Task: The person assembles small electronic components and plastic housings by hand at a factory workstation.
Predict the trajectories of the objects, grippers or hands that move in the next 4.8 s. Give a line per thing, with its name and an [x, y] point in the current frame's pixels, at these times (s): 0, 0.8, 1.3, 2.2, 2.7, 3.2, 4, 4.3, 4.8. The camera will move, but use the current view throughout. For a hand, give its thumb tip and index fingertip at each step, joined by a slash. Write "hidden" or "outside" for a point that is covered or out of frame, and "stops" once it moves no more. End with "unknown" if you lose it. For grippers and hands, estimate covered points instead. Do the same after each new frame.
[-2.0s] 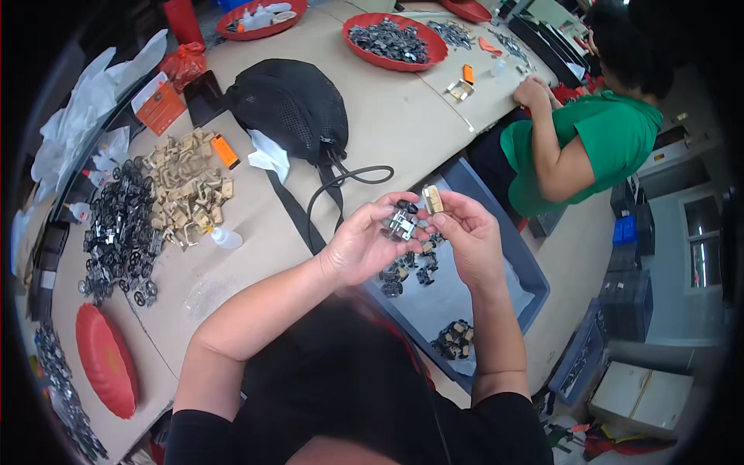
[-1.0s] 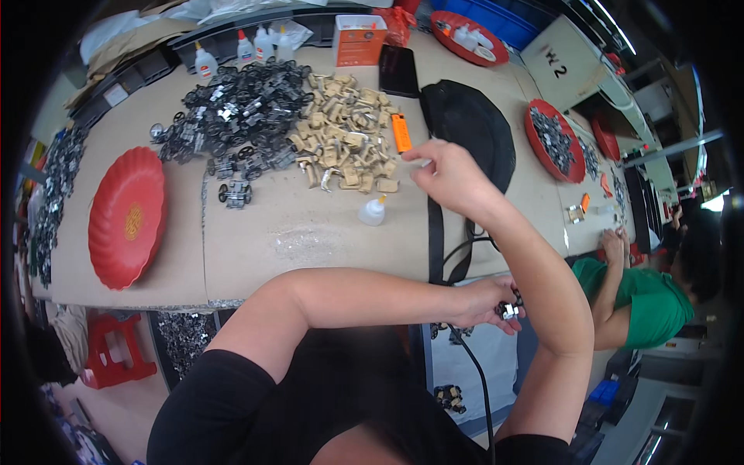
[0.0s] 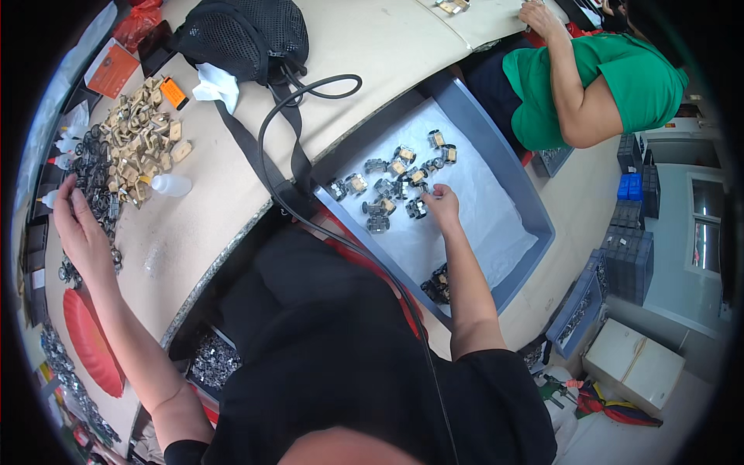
miniature metal car with tan roof: [424, 191] [434, 195] [391, 209] [402, 188] [399, 200] [391, 206] [387, 210] stops
left hand: [76, 192]/[72, 176] [379, 259]/[394, 228] [392, 236]/[402, 188] [386, 202]/[400, 174] [381, 182]/[405, 178] [379, 182]/[402, 180] [379, 187]/[402, 185] [380, 186]/[403, 188] [382, 183]/[407, 193]
right hand: [426, 197]/[436, 190] [438, 200]/[422, 189] [403, 203]/[393, 195] [403, 207]/[419, 180] [385, 216]/[411, 213] [406, 201]/[399, 203] [396, 209]/[393, 210] [396, 209]/[392, 212] [397, 207]/[389, 215]

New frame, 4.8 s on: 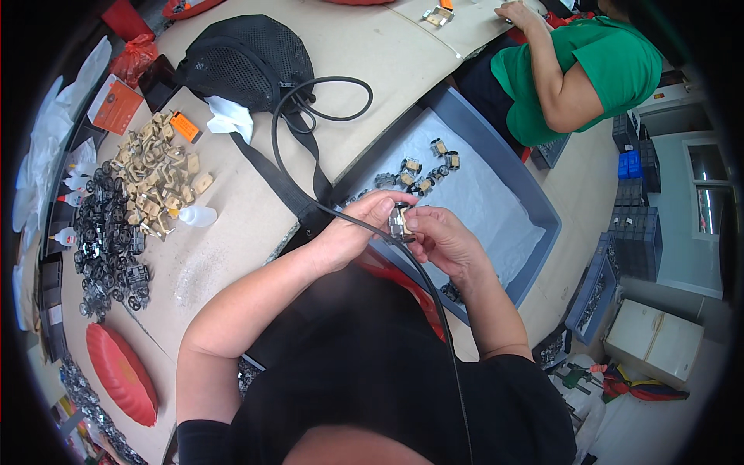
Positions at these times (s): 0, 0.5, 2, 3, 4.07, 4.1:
left hand: [396, 199]/[419, 204] [400, 200]/[422, 201] [402, 199]/[420, 188] [409, 200]/[426, 200] [396, 196]/[414, 191] [396, 195]/[415, 191]
right hand: [411, 219]/[404, 226] [415, 219]/[411, 223] [414, 211]/[411, 210] [418, 219]/[410, 220] [411, 210]/[404, 213] [411, 210]/[404, 215]

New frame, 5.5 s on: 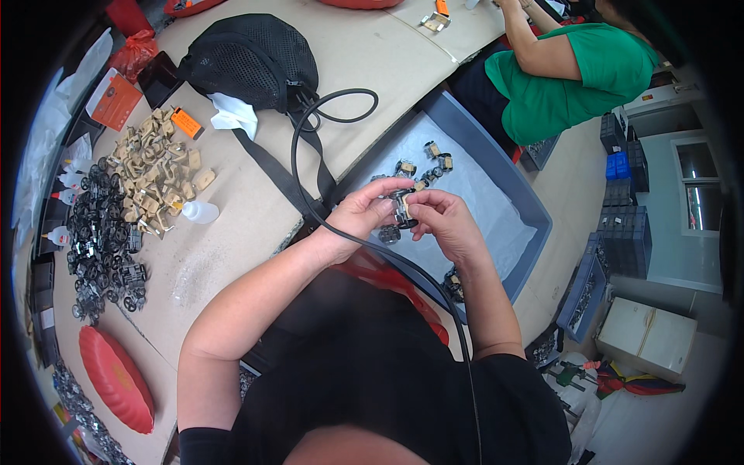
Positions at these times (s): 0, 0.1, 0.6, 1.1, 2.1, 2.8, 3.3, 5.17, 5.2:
miniature metal car with tan roof: [402, 209] [402, 209] [402, 206] [399, 215] [392, 198] hidden hidden hidden hidden
miniature metal car with tan roof: hidden hidden [423, 218] [424, 215] [416, 204] [406, 202] [409, 206] [413, 199] [408, 198]
left hand: [395, 202]/[411, 186] [396, 202]/[413, 186] [394, 201]/[410, 185] [389, 207]/[411, 193] [401, 200]/[410, 184] [397, 198]/[392, 212] [397, 195]/[401, 191] [401, 207]/[406, 182] [401, 210]/[407, 183]
right hand: [413, 208]/[408, 204] [414, 208]/[407, 205] [425, 216]/[441, 206] [422, 223]/[429, 219] [424, 202]/[406, 200] [404, 220]/[410, 194] [424, 207]/[411, 197] [422, 214]/[425, 192] [424, 215]/[423, 194]

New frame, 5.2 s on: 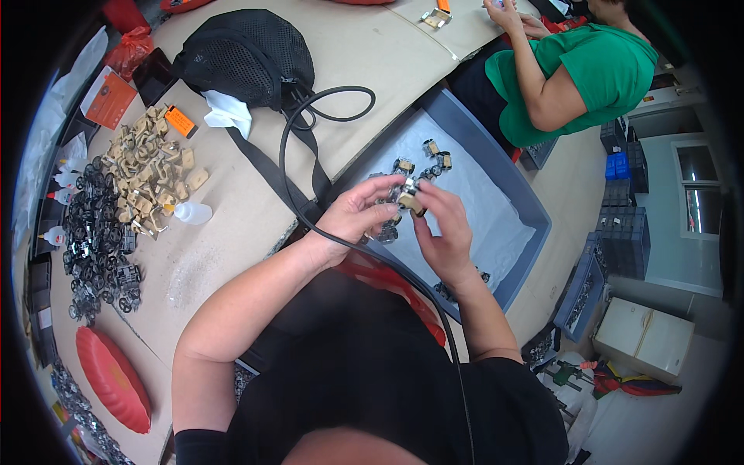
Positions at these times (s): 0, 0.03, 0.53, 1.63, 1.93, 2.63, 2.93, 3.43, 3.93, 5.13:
miniature metal car with tan roof: hidden hidden hidden [422, 205] [417, 190] [400, 211] [404, 209] [405, 225] [401, 222] [450, 231]
left hand: [398, 207]/[403, 181] [398, 210]/[404, 182] [397, 210]/[403, 185] [374, 178]/[394, 196] [387, 194]/[393, 184] [394, 195]/[395, 201] [396, 193]/[400, 206] [393, 199]/[405, 215] [390, 197]/[400, 215] [389, 198]/[397, 209]
right hand: [420, 215]/[423, 192] [421, 215]/[421, 194] [426, 223]/[425, 208] [416, 206]/[420, 205] [432, 196]/[423, 193] [419, 200]/[401, 201] [424, 201]/[408, 200] [419, 208]/[400, 216] [423, 203]/[401, 215] [462, 225]/[453, 230]

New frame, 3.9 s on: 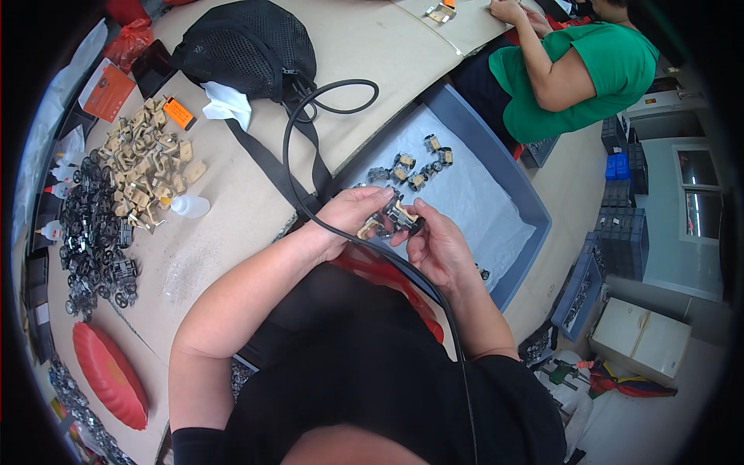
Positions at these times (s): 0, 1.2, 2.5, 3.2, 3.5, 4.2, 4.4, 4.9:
miniature metal car with tan roof: [402, 217] [451, 227] hidden hidden hidden hidden hidden hidden
miniature metal car with tan roof: [431, 170] [431, 170] [428, 187] [419, 203] [419, 205] [403, 207] [416, 219] [415, 229]
left hand: [392, 192]/[401, 210] [390, 193]/[398, 204] [390, 199]/[397, 189] [399, 208]/[413, 192] [399, 210]/[415, 195] [403, 213]/[410, 208] [437, 206]/[434, 214] [424, 220]/[425, 222]
right hand: [424, 199]/[402, 211] [462, 221]/[454, 226] [446, 184]/[431, 189] [443, 201]/[427, 190] [440, 207]/[429, 193] [432, 203]/[422, 201] [466, 165]/[458, 133] [133, 261]/[108, 222]

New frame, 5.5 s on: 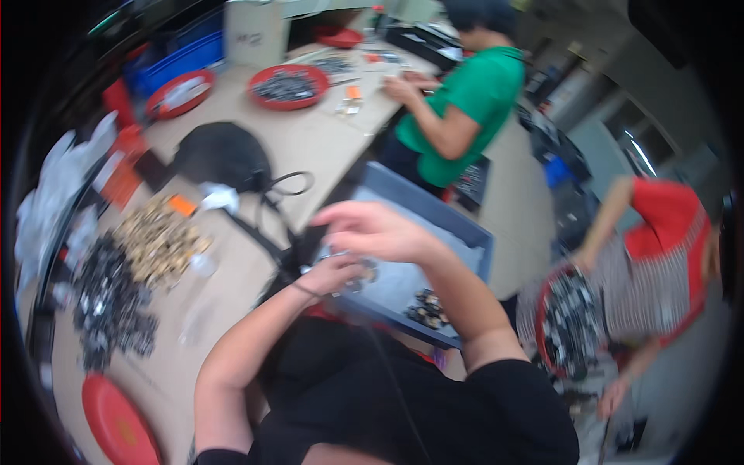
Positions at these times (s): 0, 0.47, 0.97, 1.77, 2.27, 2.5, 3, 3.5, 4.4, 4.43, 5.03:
miniature metal car with tan roof: [364, 272] [352, 239] [354, 246] [353, 260] [349, 266] [349, 267] [365, 270] hidden hidden hidden hidden
miniature metal car with tan roof: [359, 232] [359, 232] [359, 232] [359, 232] [359, 232] [359, 232] [359, 232] [359, 232] [356, 253] stops
left hand: [365, 270]/[367, 270] [350, 245]/[357, 245] [351, 254]/[353, 243] [343, 245]/[355, 254] [341, 244]/[352, 264] [341, 243]/[352, 265] [339, 247]/[349, 261] [340, 254]/[348, 261] [345, 246]/[350, 242] [346, 247]/[351, 242] [345, 244]/[357, 242]
right hand: [332, 242]/[316, 226] [362, 244]/[358, 232] [365, 251]/[359, 231] [359, 246]/[356, 259] [355, 256]/[357, 269] [356, 257]/[357, 270] [373, 265]/[373, 273] [397, 273]/[402, 265] [365, 268]/[357, 235] [364, 268]/[356, 234] [364, 248]/[360, 253]

